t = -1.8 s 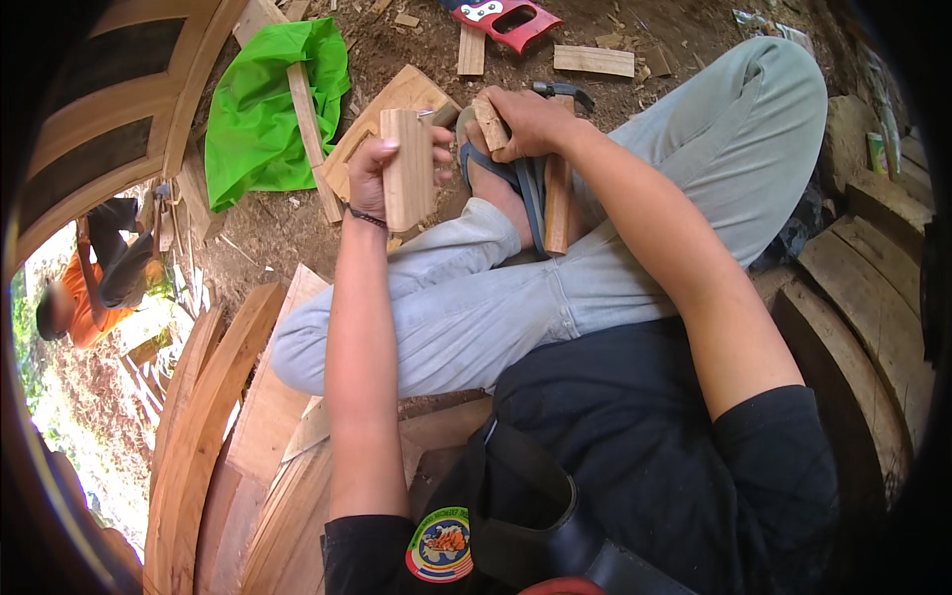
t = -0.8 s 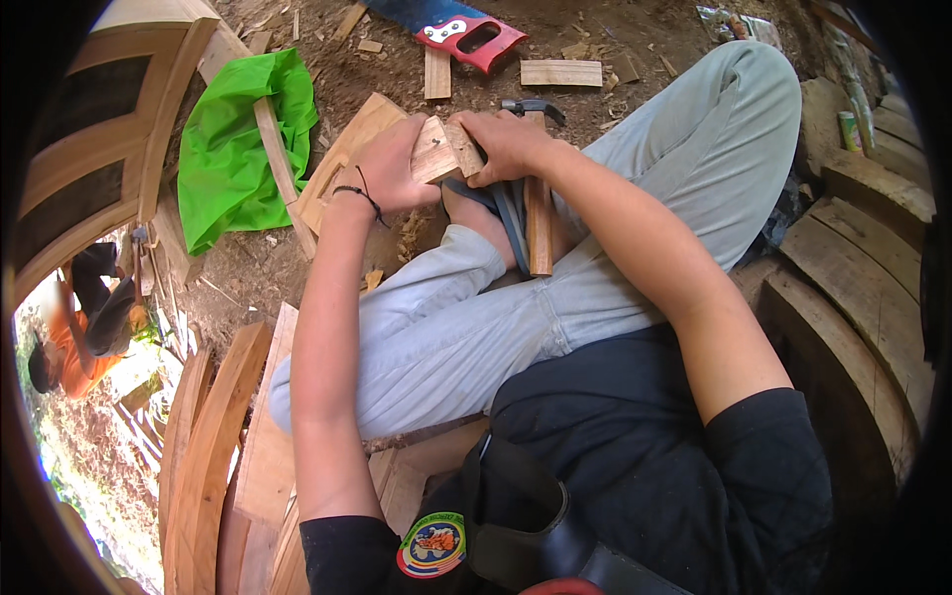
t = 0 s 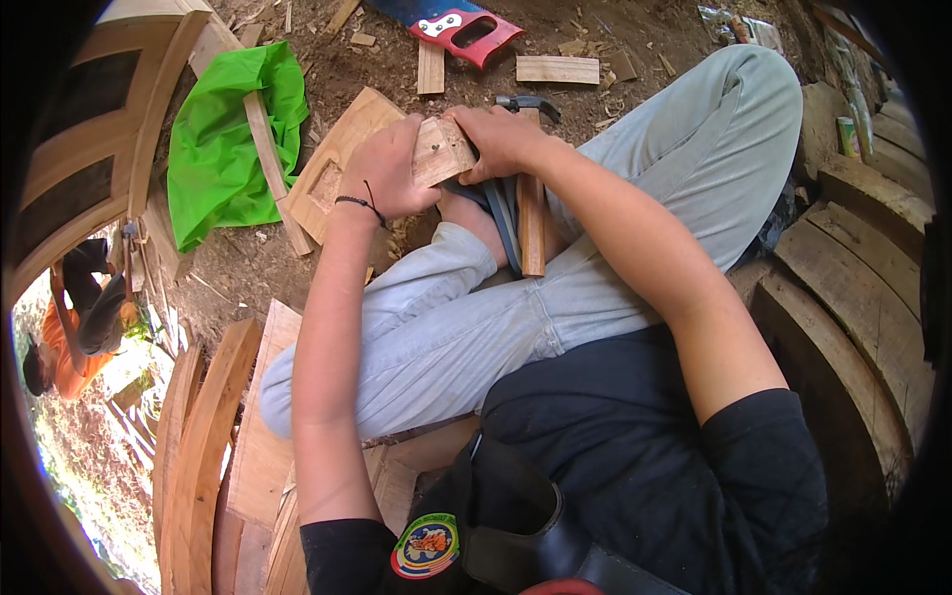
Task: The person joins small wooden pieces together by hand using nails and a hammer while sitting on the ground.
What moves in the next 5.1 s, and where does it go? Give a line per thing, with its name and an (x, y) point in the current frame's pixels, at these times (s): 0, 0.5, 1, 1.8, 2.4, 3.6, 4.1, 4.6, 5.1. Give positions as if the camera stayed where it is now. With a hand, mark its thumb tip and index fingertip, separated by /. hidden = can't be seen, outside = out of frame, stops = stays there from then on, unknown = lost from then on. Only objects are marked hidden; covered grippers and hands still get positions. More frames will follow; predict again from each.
claw hammer with wooden handle: (530, 184) (530, 184) (530, 184) (530, 184) (530, 184) (530, 184) (531, 180) (546, 160) (512, 146)
left hand: (430, 185)/(421, 116) (426, 185)/(421, 122) (435, 180)/(424, 104) (424, 184)/(413, 117) (422, 187)/(414, 123) (416, 191)/(411, 127) (420, 185)/(409, 142) (436, 182)/(419, 131) (435, 181)/(422, 127)
right hand: (468, 180)/(450, 117) (465, 186)/(432, 106) (477, 179)/(430, 100) (461, 188)/(438, 104) (466, 179)/(446, 107) (463, 177)/(444, 109) (515, 151)/(555, 126) (528, 157)/(527, 149) (543, 181)/(530, 139)

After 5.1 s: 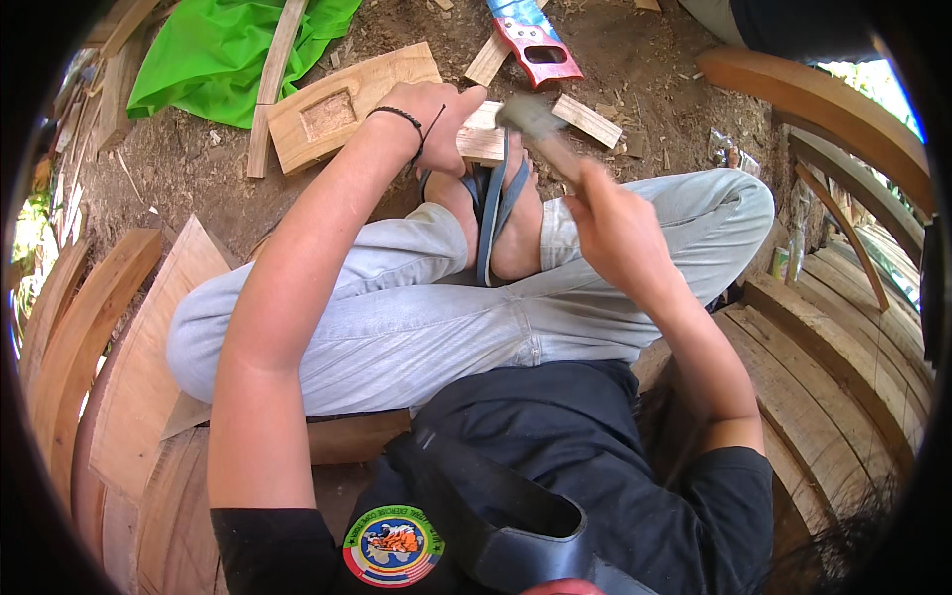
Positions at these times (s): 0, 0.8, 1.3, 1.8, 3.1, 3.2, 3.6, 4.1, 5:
wooden block with nail: (476, 134) (482, 133) (473, 128) (471, 131) (451, 152) (468, 158) (399, 94) (448, 123) (453, 125)
claw hammer with wooden handle: (565, 164) (557, 167) (570, 130) (595, 172) (572, 215) stops
left hand: (448, 160)/(461, 106) (456, 156)/(467, 104) (450, 148)/(457, 101) (450, 156)/(458, 105) (440, 188)/(431, 130) (442, 184)/(454, 124) (389, 122)/(407, 72) (431, 156)/(450, 100) (438, 157)/(453, 102)
right hand: (572, 204)/(580, 166) (567, 207)/(578, 184) (566, 171)/(582, 141) (592, 211)/(604, 186) (558, 207)/(574, 194) stops

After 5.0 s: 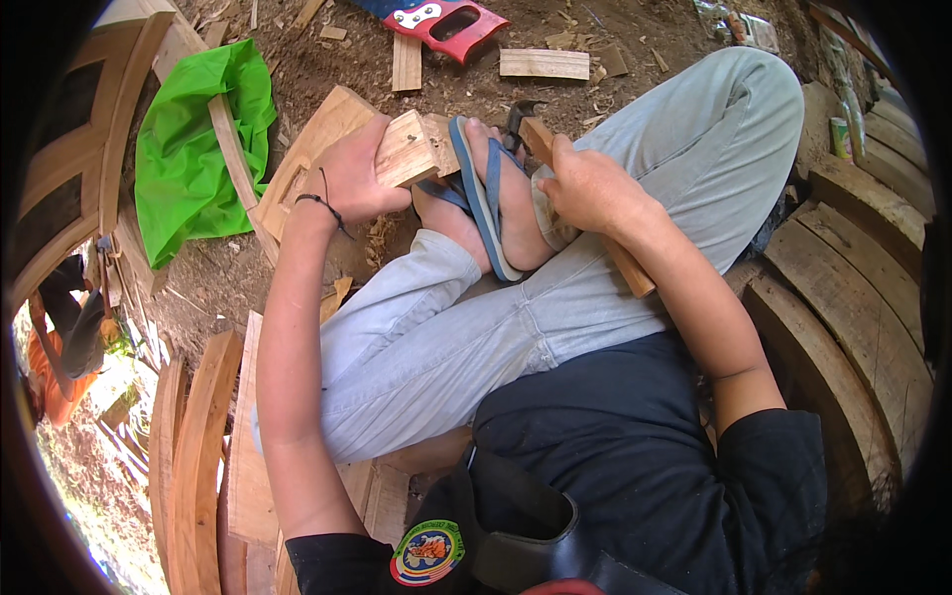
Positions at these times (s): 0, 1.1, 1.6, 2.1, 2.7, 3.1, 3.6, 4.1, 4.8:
wooden block with nail: (400, 152) (427, 143) (430, 141) (421, 134) (439, 132) (434, 128) (437, 128) (444, 133) (446, 120)
claw hammer with wooden handle: (568, 181) (539, 149) (498, 156) (457, 95) (489, 140) (459, 77) (536, 96) (495, 103) (534, 63)
left hand: (400, 192)/(391, 128) (408, 180)/(400, 129) (417, 176)/(406, 128) (410, 168)/(396, 123) (422, 164)/(412, 105) (415, 169)/(409, 116) (415, 170)/(415, 116) (428, 167)/(421, 118) (428, 167)/(424, 110)
right hand: (547, 181)/(566, 158) (530, 223)/(506, 155) (529, 186)/(525, 149) (488, 153)/(486, 109) (526, 170)/(527, 142) (483, 143)/(492, 102) (525, 154)/(509, 99) (534, 124)/(524, 97) (569, 89)/(565, 63)

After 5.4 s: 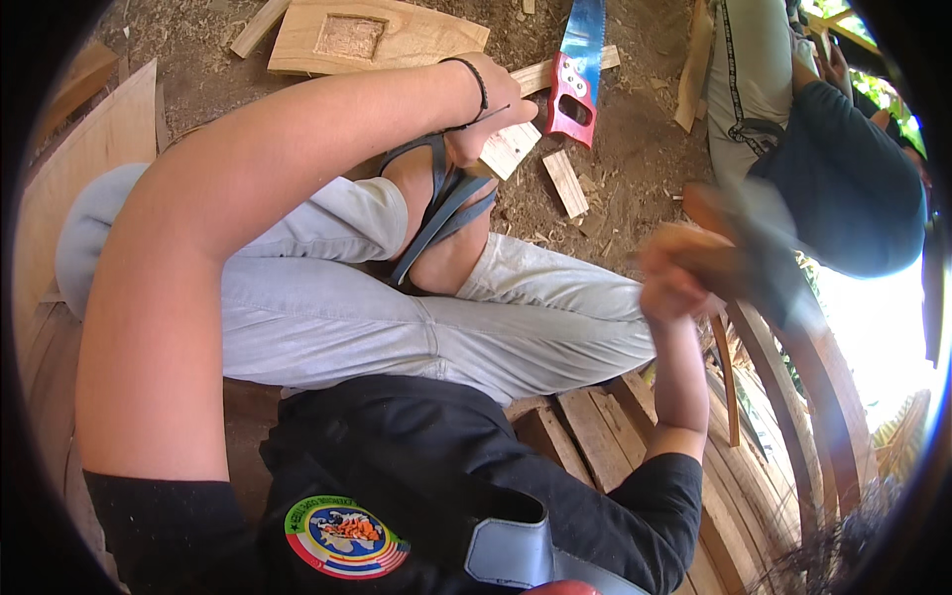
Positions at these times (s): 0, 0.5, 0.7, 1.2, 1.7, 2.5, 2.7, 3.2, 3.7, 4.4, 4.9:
wooden block with nail: (506, 147) (513, 148) (509, 146) (505, 162) (478, 117) (488, 126) (495, 134) (513, 140) (514, 145) (515, 142) (508, 128)
claw hammer with wooden handle: (729, 265) (581, 196) (736, 271) (601, 204) (642, 187) (577, 172) (575, 190) (632, 255) (598, 183) (581, 205) (699, 167)
left hand: (455, 151)/(502, 115) (470, 145)/(514, 116) (462, 143)/(507, 115) (456, 159)/(503, 121) (443, 125)/(509, 72) (453, 122)/(500, 96) (450, 120)/(497, 99) (457, 126)/(505, 105) (455, 125)/(506, 107) (452, 121)/(502, 101) (455, 120)/(501, 93)
right hand: (641, 248)/(652, 233) (581, 223)/(601, 222) (663, 261)/(655, 245) (590, 232)/(610, 234) (642, 179)/(626, 177) (562, 196)/(569, 192) (567, 218)/(580, 206) (596, 250)/(602, 223) (598, 216)/(613, 206) (581, 225)/(595, 208) (644, 200)/(646, 188)

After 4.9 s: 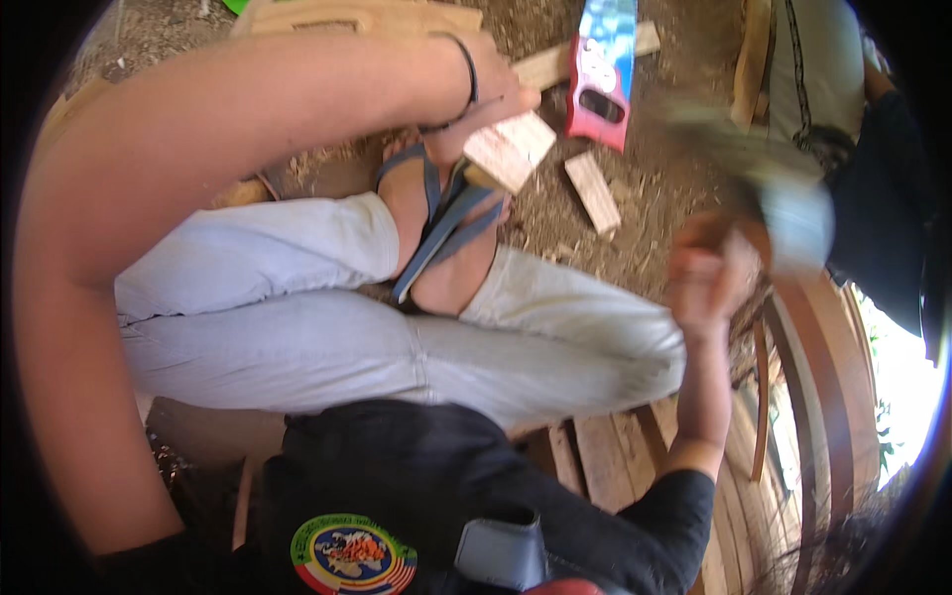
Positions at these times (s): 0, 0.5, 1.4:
wooden block with nail: (507, 147) (513, 156) (504, 167)
claw hammer with wooden handle: (744, 208) (754, 312) (689, 219)
right hand: (668, 248)/(674, 230) (645, 282)/(648, 265) (645, 259)/(655, 242)

